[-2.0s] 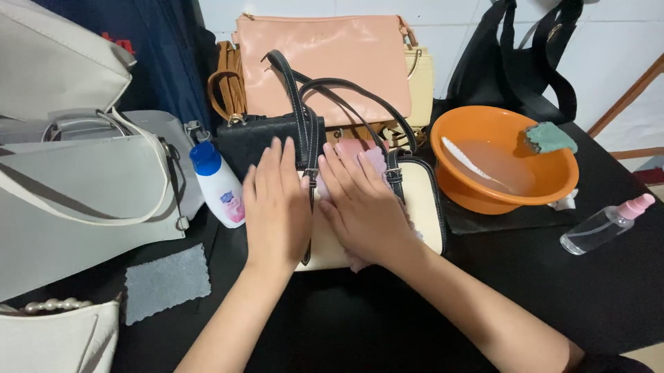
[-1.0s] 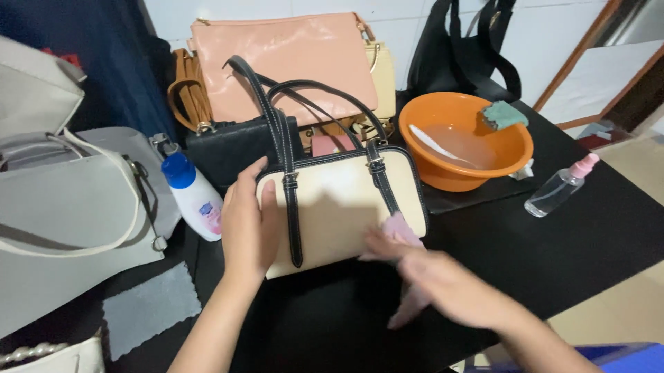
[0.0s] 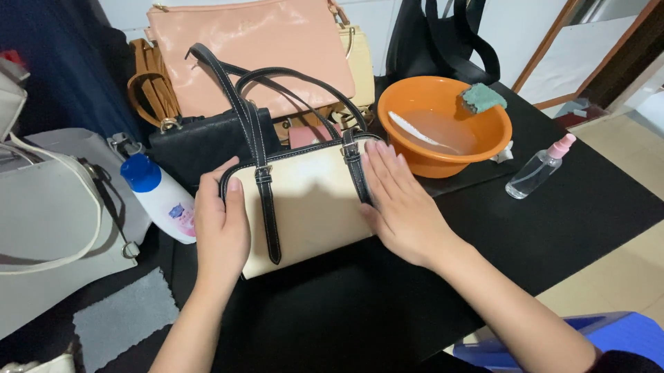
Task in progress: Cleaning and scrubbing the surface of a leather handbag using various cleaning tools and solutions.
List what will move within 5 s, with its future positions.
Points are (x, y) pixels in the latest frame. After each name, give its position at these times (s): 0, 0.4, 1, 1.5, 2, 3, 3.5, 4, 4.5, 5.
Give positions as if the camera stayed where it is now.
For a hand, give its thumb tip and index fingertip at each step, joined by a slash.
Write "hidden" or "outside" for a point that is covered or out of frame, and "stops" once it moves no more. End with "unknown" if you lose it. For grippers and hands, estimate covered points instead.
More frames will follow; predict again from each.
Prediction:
pink and gray cleaning cloth: (406, 177) (398, 223) (290, 165) (247, 198) (290, 269) (301, 202) (314, 260) (242, 189) (294, 286) (284, 146)
left hand: (229, 181)/(238, 174) (233, 182)/(233, 164) (193, 181)/(239, 167) (180, 186)/(237, 171) (237, 180)/(245, 185) (248, 187)/(244, 174) (211, 183)/(242, 171) (190, 176)/(231, 163) (258, 187)/(242, 192) (273, 198)/(239, 190)
right hand: (360, 206)/(361, 158) (381, 262)/(373, 209) (315, 174)/(288, 93) (238, 246)/(229, 199) (309, 294)/(279, 288) (283, 257)/(279, 206) (330, 199)/(292, 235) (229, 241)/(219, 188) (308, 313)/(292, 303) (281, 142)/(280, 111)

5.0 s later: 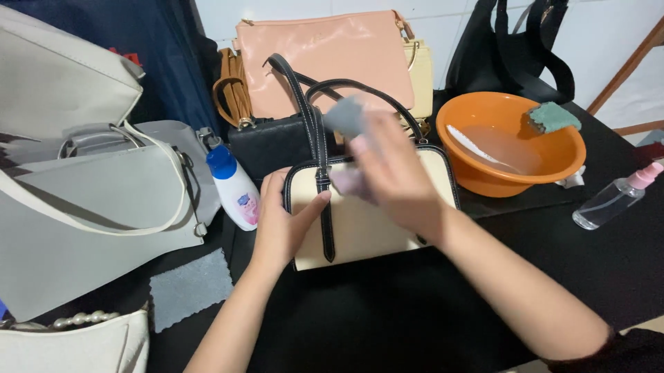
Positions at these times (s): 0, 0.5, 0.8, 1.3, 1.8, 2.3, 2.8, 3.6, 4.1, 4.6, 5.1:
pink and gray cleaning cloth: (350, 147) (333, 172) (337, 167) (361, 156) (342, 159) (344, 229) (378, 106) (367, 323) (374, 130) (359, 197) (385, 304)
left hand: (331, 194)/(301, 185) (333, 193)/(303, 185) (334, 197)/(306, 185) (337, 199)/(306, 185) (334, 194)/(306, 185) (306, 176)/(305, 181) (298, 176)/(303, 181) (299, 177)/(303, 170) stops
right hand: (348, 143)/(349, 115) (326, 176)/(323, 136) (322, 164)/(315, 138) (346, 119)/(348, 95) (342, 175)/(329, 143) (366, 261)/(333, 239) (409, 141)/(393, 110) (395, 299)/(377, 319) (386, 158)/(371, 154) (393, 234)/(326, 237) (410, 272)/(368, 295)

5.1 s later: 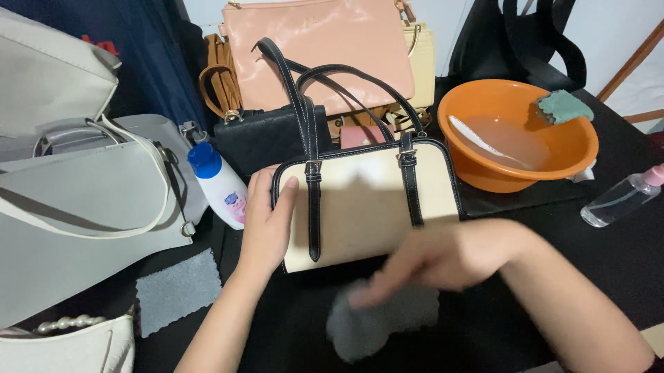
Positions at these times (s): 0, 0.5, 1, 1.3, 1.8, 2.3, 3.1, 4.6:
pink and gray cleaning cloth: (379, 314) (360, 145) (367, 237) (396, 253) (349, 175) (347, 264) (347, 219) (356, 184)
right hand: (406, 279)/(361, 304) (398, 197)/(350, 183) (417, 251)/(374, 274) (420, 216)/(376, 214) (357, 215)/(338, 209) (365, 248)/(363, 283) (358, 234)/(317, 234) (394, 186)/(355, 198)

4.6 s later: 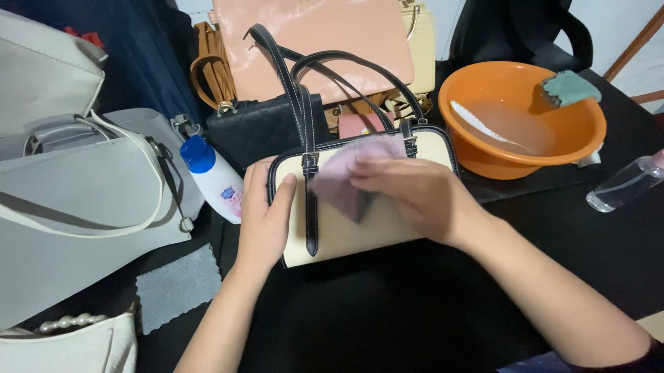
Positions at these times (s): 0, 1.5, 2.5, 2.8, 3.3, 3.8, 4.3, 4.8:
pink and gray cleaning cloth: (355, 174) (365, 164) (357, 225) (356, 218) (364, 206) (369, 202) (365, 197) (364, 192)
right hand: (393, 175)/(353, 189) (364, 242)/(341, 181) (356, 225)/(348, 214) (354, 220)/(353, 171) (330, 240)/(320, 192) (340, 214)/(333, 164) (324, 216)/(316, 169) (318, 169)/(306, 126)

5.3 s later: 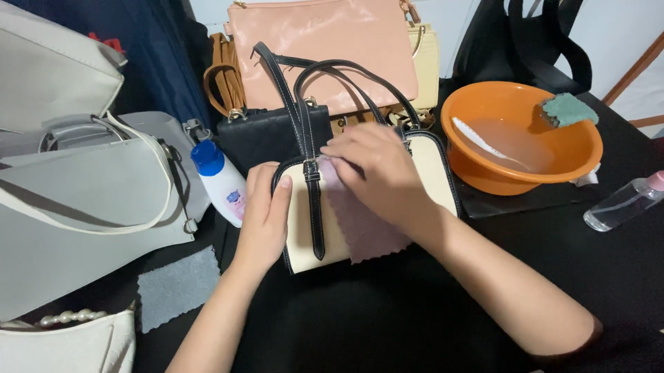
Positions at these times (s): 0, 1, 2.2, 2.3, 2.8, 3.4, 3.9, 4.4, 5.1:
right hand: (332, 159)/(323, 153) (326, 148)/(338, 147) (347, 160)/(346, 156) (343, 166)/(347, 159) (312, 160)/(317, 150) (313, 158)/(315, 146) (316, 156)/(317, 160) (337, 150)/(318, 127) (324, 208)/(318, 158)

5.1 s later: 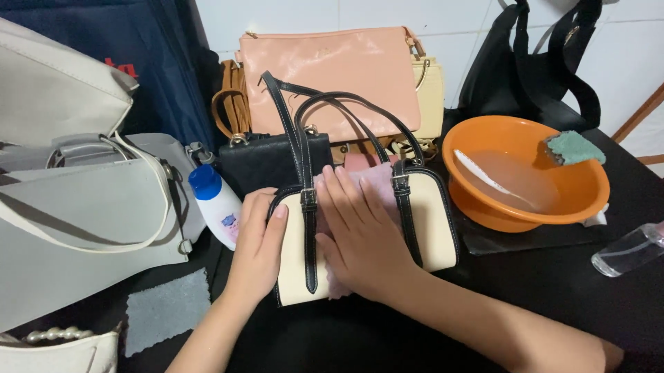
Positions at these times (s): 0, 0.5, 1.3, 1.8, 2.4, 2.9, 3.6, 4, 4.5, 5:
pink and gray cleaning cloth: (360, 226) (360, 226) (363, 227) (360, 233) (361, 234) (362, 243) (361, 237) (362, 246) (362, 246) (360, 254)
right hand: (321, 235)/(316, 185) (322, 255)/(318, 198) (313, 282)/(318, 223) (326, 255)/(327, 198) (307, 293)/(319, 216) (347, 306)/(320, 245) (313, 283)/(320, 221) (317, 307)/(320, 238) (317, 287)/(325, 218) (319, 323)/(321, 233)

